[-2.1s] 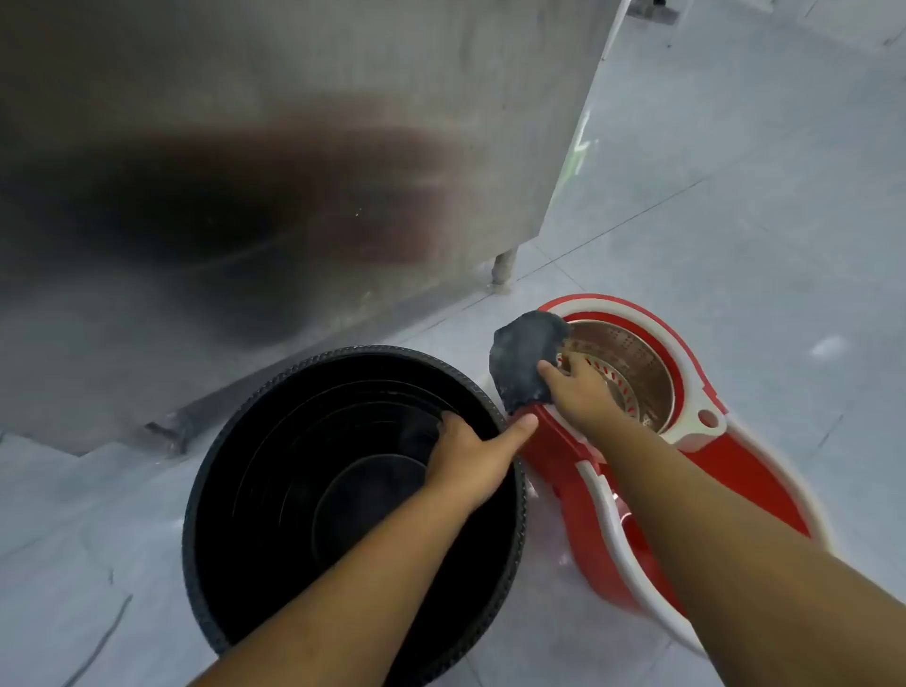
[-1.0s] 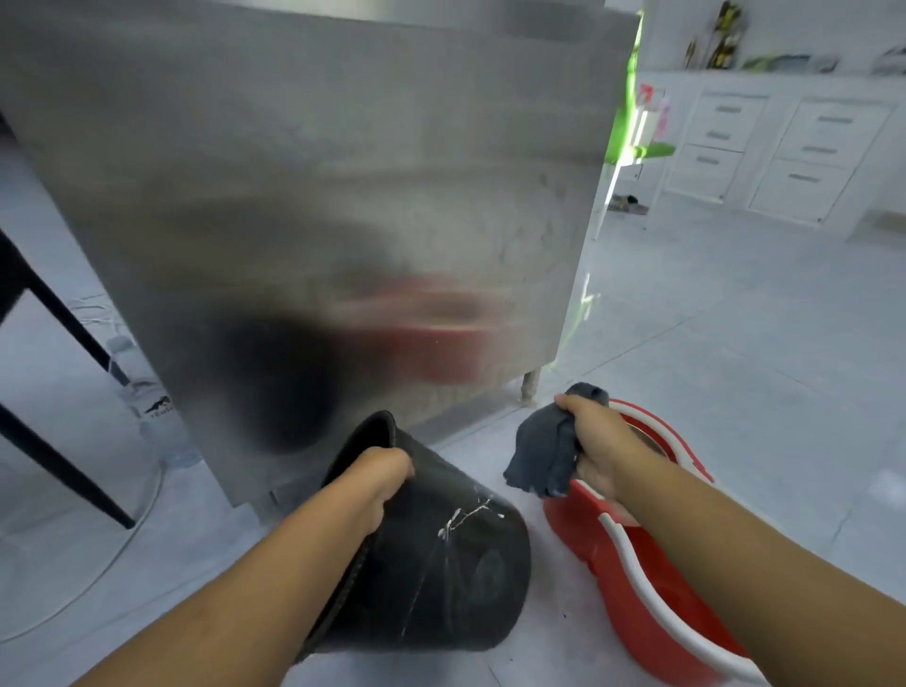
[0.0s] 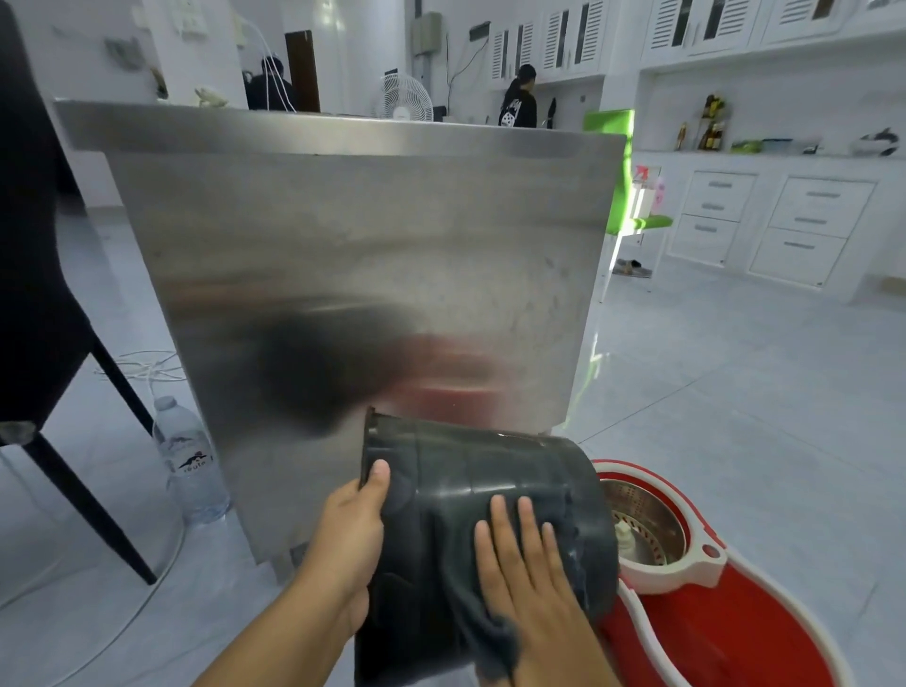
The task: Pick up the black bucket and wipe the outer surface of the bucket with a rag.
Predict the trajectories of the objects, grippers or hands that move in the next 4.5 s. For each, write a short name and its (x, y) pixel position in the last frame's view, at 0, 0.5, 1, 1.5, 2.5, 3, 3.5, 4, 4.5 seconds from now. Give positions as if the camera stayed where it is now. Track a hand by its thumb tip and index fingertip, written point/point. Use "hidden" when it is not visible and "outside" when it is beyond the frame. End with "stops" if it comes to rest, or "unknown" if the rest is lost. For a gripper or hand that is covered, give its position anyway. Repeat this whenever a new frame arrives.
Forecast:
black plastic bucket: (478, 545) (480, 545) (517, 518) (481, 519) (479, 562) (485, 593) (492, 569) (486, 562) (499, 504)
dark grey rag: (481, 567) (503, 569) (643, 518) (620, 516) (500, 584) (555, 500) (458, 605) (571, 490) (643, 519)
left hand: (393, 459)/(429, 474) (395, 456)/(427, 472) (454, 470)/(482, 488) (408, 435)/(432, 460) (413, 461)/(443, 492) (442, 483)/(459, 523) (409, 460)/(443, 496) (426, 476)/(451, 503) (497, 545)/(485, 514)
right hand: (476, 613)/(474, 520) (473, 628)/(479, 528) (629, 474)/(613, 489) (614, 480)/(596, 500) (476, 633)/(457, 545) (540, 519)/(527, 474) (455, 647)/(427, 563) (569, 499)/(560, 482) (647, 489)/(630, 494)

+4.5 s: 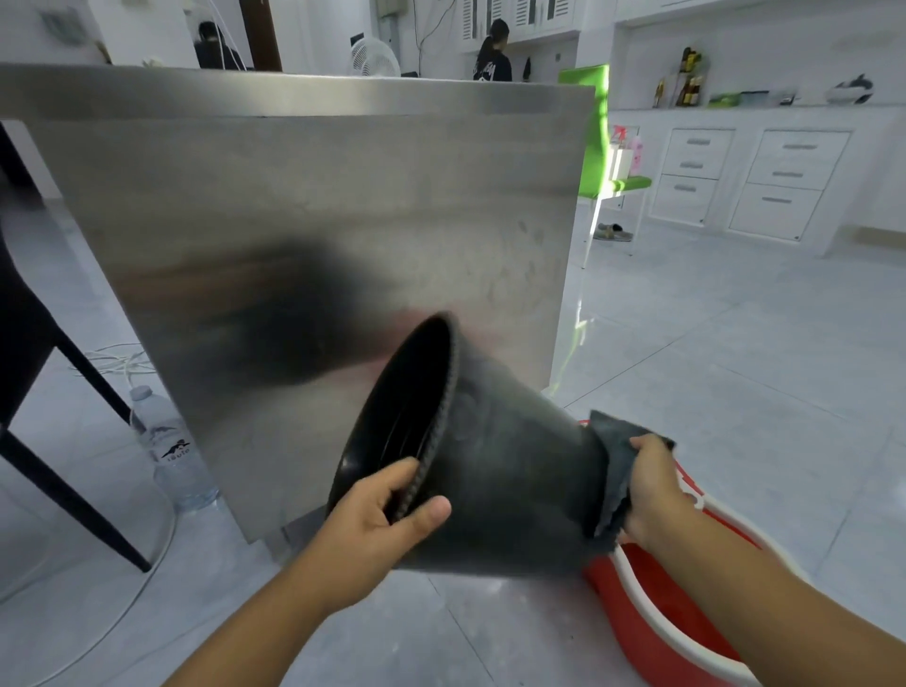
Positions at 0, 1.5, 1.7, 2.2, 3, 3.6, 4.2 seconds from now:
black plastic bucket: (474, 465) (449, 561) (484, 528) (473, 469) (459, 543) (466, 534) (469, 529)
dark grey rag: (617, 470) (506, 465) (583, 459) (618, 487) (459, 496) (428, 557) (601, 514)
left hand: (466, 500)/(459, 474) (431, 449)/(424, 497) (433, 451)/(437, 488) (452, 526)/(468, 486) (386, 439)/(422, 459) (381, 439)/(420, 460) (408, 441)/(419, 473)
right hand: (620, 441)/(605, 447) (503, 493)/(497, 430) (594, 467)/(574, 480) (621, 445)/(604, 459) (462, 562)/(426, 474) (431, 633)/(392, 540) (594, 476)/(576, 502)

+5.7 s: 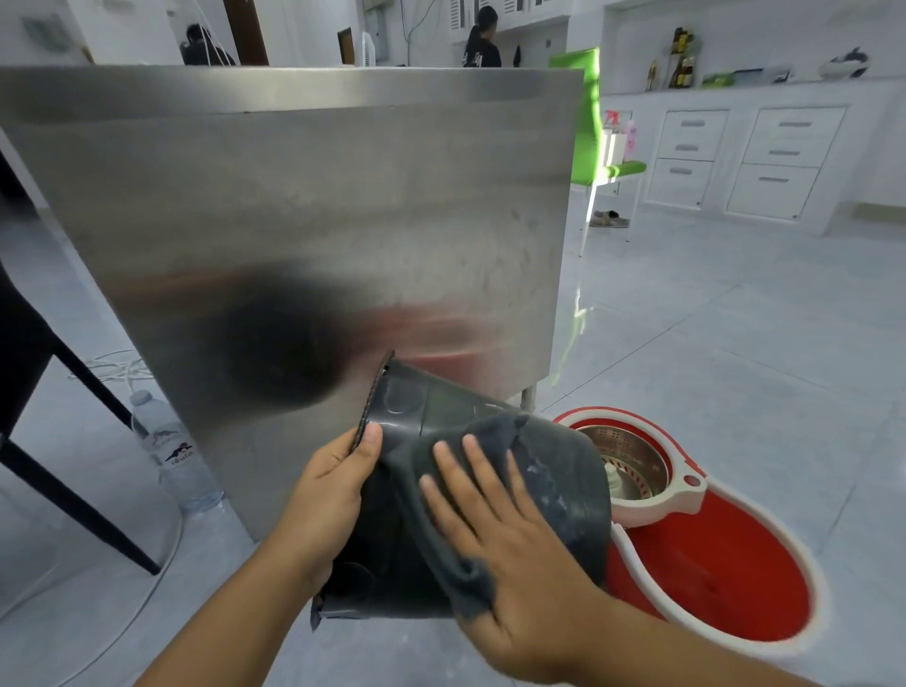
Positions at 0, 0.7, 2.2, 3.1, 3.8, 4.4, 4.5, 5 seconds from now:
black plastic bucket: (464, 503) (452, 505) (451, 473) (467, 515) (454, 543) (467, 543) (469, 542) (437, 577)
dark grey rag: (460, 503) (486, 462) (557, 420) (436, 530) (511, 442) (528, 423) (543, 435) (574, 452)
left hand: (380, 426)/(422, 436) (385, 432)/(422, 445) (361, 413)/(397, 422) (392, 429)/(432, 447) (395, 444)/(425, 473) (393, 450)/(427, 477) (394, 450)/(428, 478) (438, 534)/(443, 516)
right hand: (453, 577)/(424, 471) (468, 522)/(469, 416) (512, 458)/(532, 390) (442, 596)/(415, 488) (487, 497)/(485, 414) (531, 451)/(515, 451) (544, 458)/(533, 485) (603, 416)/(568, 426)

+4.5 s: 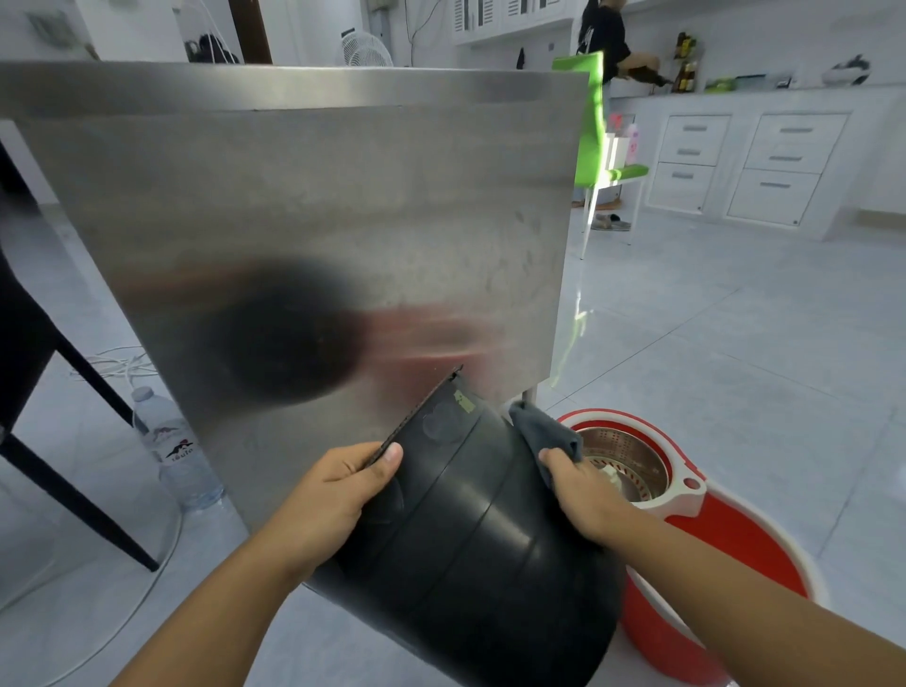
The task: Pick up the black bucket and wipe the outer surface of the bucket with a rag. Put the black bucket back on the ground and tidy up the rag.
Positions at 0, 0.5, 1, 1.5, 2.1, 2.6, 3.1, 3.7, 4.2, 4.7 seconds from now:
black plastic bucket: (474, 538) (437, 577) (428, 531) (435, 532) (430, 555) stops
dark grey rag: (545, 435) (575, 452) (572, 458) (557, 454) (549, 463) (529, 483) (514, 500) (515, 509) (503, 497) (551, 502)
left hand: (398, 447)/(431, 476) (440, 532)/(445, 514) (448, 591)/(464, 571) (446, 607)/(465, 584) (518, 562)/(497, 556) (487, 461)/(493, 472) (496, 499)/(507, 479) (505, 485)/(523, 468) (463, 456)/(497, 468) (530, 505)/(534, 473)
right hand: (546, 458)/(535, 484) (605, 417)/(570, 427) (601, 409)/(563, 419) (588, 407)/(555, 417) (571, 414)/(539, 433) (525, 413)/(493, 465) (502, 467)/(470, 448) (521, 469)/(511, 452) (548, 428)/(533, 428) (549, 415)/(530, 390)

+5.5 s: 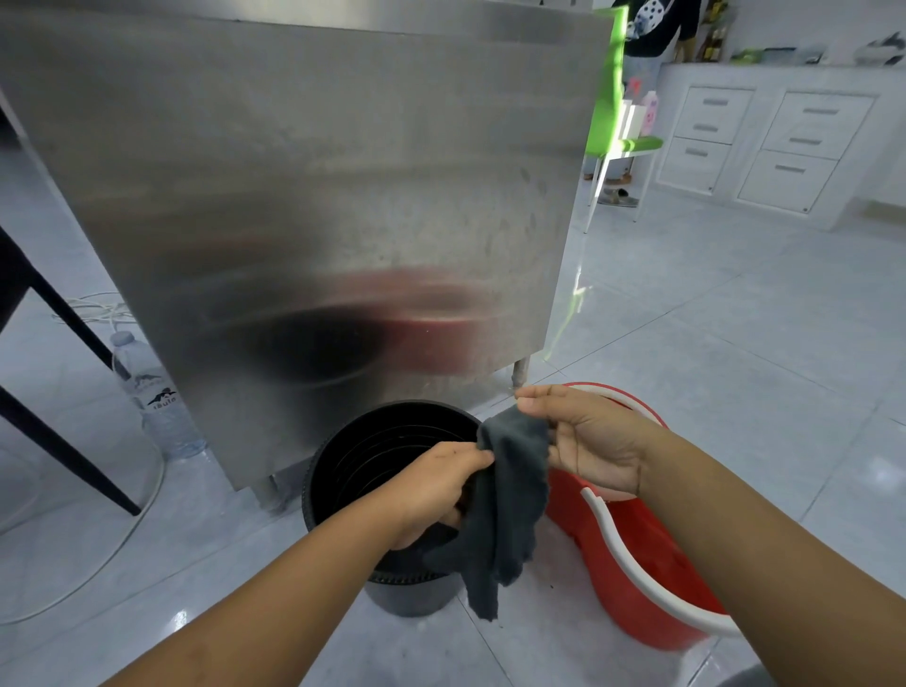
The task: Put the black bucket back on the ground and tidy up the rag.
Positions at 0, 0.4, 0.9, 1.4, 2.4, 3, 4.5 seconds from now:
dark grey rag: (501, 503) (480, 516) (461, 526) (470, 463) (468, 452) (487, 456) (551, 425)
left hand: (486, 450)/(510, 473) (463, 426)/(491, 440) (460, 444)/(495, 471) (423, 388)/(480, 403) (443, 446)/(435, 398) (436, 386)/(441, 408) (520, 431)/(520, 393)
right hand: (514, 407)/(505, 402) (510, 467)/(509, 422) (530, 415)/(527, 393) (529, 380)/(470, 432) (497, 441)/(489, 407) (521, 395)/(492, 417) (580, 416)/(567, 393)

